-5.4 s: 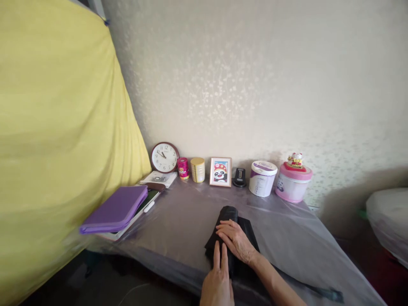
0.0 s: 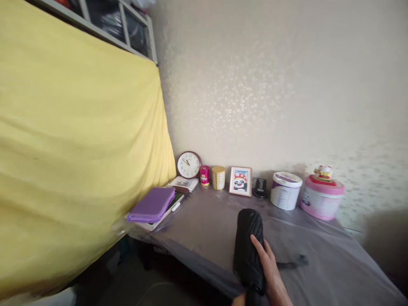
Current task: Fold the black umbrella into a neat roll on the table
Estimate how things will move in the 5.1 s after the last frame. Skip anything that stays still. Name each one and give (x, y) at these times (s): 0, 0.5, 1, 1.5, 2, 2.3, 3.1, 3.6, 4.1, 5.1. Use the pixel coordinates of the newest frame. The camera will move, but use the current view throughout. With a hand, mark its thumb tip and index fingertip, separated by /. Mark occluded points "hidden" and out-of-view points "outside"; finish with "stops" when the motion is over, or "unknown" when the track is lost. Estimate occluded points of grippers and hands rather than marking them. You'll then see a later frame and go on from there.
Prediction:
black folding umbrella: (249, 251) (251, 251) (259, 261) (259, 263) (263, 266) (261, 267) (263, 270) (259, 266) (249, 248) (248, 248)
right hand: (254, 237)/(254, 235) (255, 242)/(265, 233) (263, 244)/(258, 239) (263, 244)/(257, 244) (267, 244)/(256, 245) (261, 244)/(262, 242) (263, 247)/(258, 246) (257, 249)/(258, 245) (252, 242)/(259, 233) (250, 246)/(246, 249)

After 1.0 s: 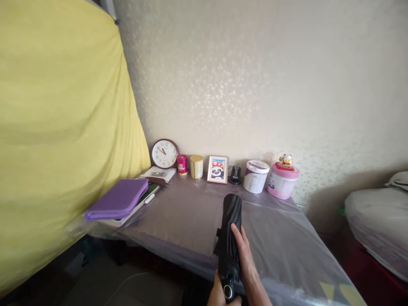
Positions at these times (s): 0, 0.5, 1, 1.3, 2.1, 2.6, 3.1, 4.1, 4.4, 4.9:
black folding umbrella: (229, 241) (230, 242) (233, 245) (232, 245) (232, 248) (230, 245) (222, 230) (221, 230) (221, 231) (217, 234)
right hand: (234, 226)/(230, 221) (234, 225)/(229, 226) (237, 225)/(228, 227) (232, 226)/(234, 224) (234, 228)/(230, 227) (229, 230)/(230, 227) (225, 224)/(232, 215) (223, 228)/(219, 231) (218, 227)/(215, 223) (220, 225)/(212, 218)

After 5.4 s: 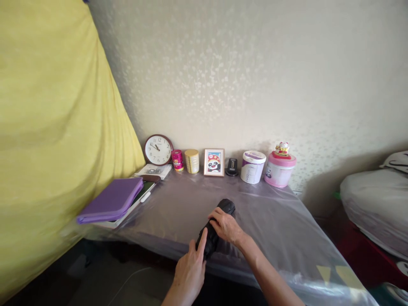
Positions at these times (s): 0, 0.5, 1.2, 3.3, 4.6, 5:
black folding umbrella: (215, 228) (216, 227) (209, 224) (236, 220) (241, 228) (242, 233)
left hand: (199, 260)/(205, 231) (200, 258)/(204, 230) (185, 244)/(186, 222) (228, 250)/(227, 233) (219, 256)/(212, 229) (220, 267)/(215, 236)
right hand: (213, 221)/(207, 220) (246, 225)/(243, 223) (259, 229)/(255, 227) unknown

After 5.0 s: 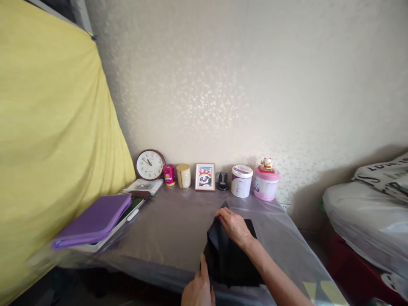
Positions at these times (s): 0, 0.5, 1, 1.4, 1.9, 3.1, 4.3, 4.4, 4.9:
left hand: (207, 290)/(203, 255) (210, 296)/(205, 260) (210, 291)/(220, 253) (210, 287)/(221, 254) (208, 285)/(220, 254) (214, 292)/(214, 252) (221, 291)/(221, 254) (220, 290)/(220, 254) (216, 284)/(221, 256)
right hand: (221, 216)/(217, 218) (211, 228)/(209, 229) (211, 230)/(209, 234) (212, 230)/(211, 234) unknown

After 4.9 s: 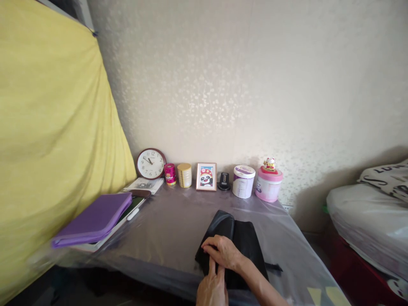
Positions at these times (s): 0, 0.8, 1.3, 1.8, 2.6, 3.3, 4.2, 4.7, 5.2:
left hand: (217, 288)/(223, 259) (215, 291)/(223, 253) (215, 286)/(222, 250) (218, 284)/(217, 250) (217, 285)/(217, 261) (221, 293)/(227, 253) (215, 290)/(218, 251) stops
right hand: (206, 246)/(202, 250) (216, 221)/(213, 224) (242, 213)/(239, 214) (254, 245)/(252, 246) (212, 227)/(213, 223) (208, 236)/(205, 234) (216, 224)/(211, 226) (234, 211)/(231, 215) (254, 237)/(251, 240)

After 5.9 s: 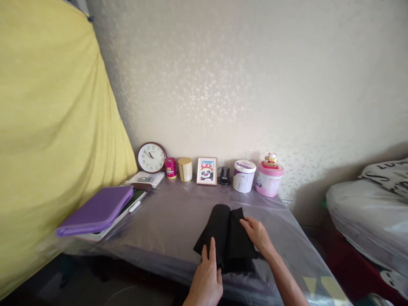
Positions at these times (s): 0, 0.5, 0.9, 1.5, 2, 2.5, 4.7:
left hand: (215, 269)/(212, 238) (215, 271)/(213, 241) (214, 270)/(211, 248) (214, 283)/(222, 245) (209, 276)/(215, 244) (204, 271)/(212, 242) (210, 278)/(206, 242)
right hand: (241, 219)/(240, 222) (224, 209)/(224, 207) (211, 214)/(213, 209) (206, 218)/(204, 228) (217, 242)/(207, 239) (214, 208)/(209, 211) unknown

